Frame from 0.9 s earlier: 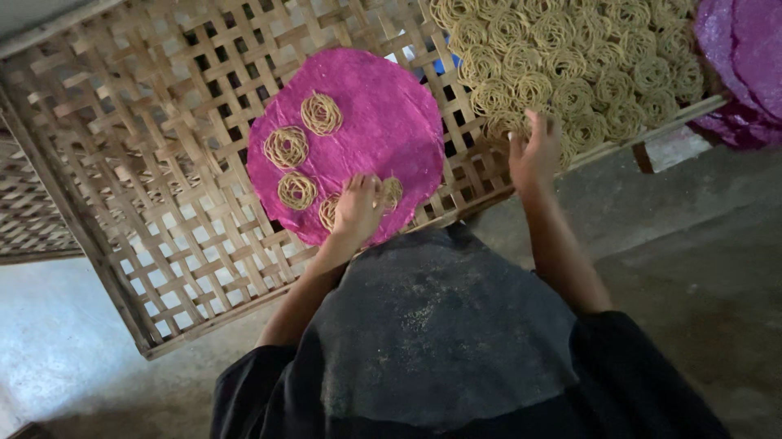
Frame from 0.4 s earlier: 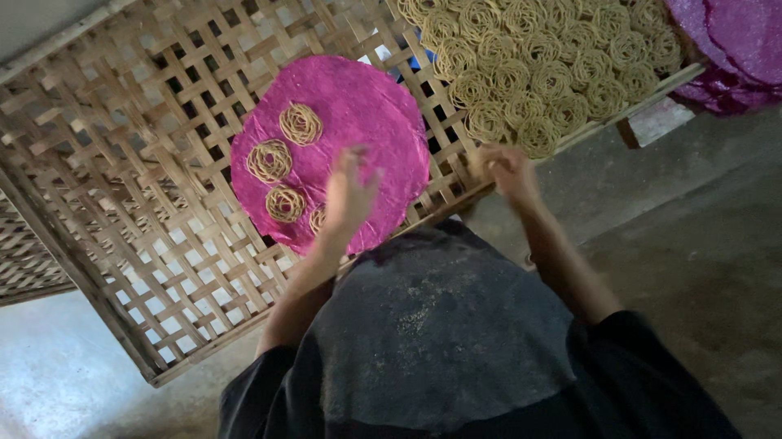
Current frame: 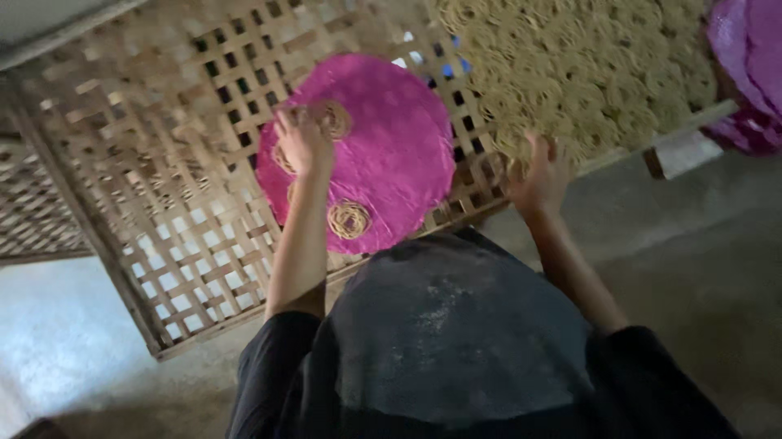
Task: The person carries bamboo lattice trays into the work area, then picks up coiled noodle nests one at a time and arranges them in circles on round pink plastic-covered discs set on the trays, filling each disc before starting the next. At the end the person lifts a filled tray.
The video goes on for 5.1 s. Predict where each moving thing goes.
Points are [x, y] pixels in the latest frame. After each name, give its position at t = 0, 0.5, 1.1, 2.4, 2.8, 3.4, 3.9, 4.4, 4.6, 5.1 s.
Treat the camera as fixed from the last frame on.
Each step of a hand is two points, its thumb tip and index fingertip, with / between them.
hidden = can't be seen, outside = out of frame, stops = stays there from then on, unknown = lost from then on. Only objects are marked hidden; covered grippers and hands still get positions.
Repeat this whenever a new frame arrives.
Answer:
round pink plastic disc: [357, 152] [361, 155] [366, 161] [318, 107] [317, 104] [307, 98] [307, 92] [299, 120] [296, 131] [345, 81]
coiled noodle nest: [330, 119] [378, 122] outside outside stops
coiled noodle nest: [285, 156] [285, 156] [285, 156] outside outside outside stops
coiled noodle nest: [293, 195] [293, 195] [293, 195] [293, 195] [293, 195] outside outside stops
coiled noodle nest: [348, 219] [348, 219] [348, 219] [348, 219] [348, 219] [348, 219] [334, 117] [400, 1] outside outside
coiled noodle nest: [518, 146] [520, 155] [522, 166] stops
left hand: [324, 119]/[305, 106] [380, 129]/[368, 114] [279, 180]/[261, 179] [250, 167]/[250, 163] [275, 183]/[281, 180] [269, 185]/[270, 182] [316, 170]/[311, 157] [287, 205]/[278, 190] [290, 210]/[284, 198] [372, 137]/[352, 104]
right hand: [516, 157]/[527, 133] [381, 98]/[369, 114] outside outside outside outside [346, 104]/[341, 104] [407, 4]/outside outside [415, 61]/[395, 51]

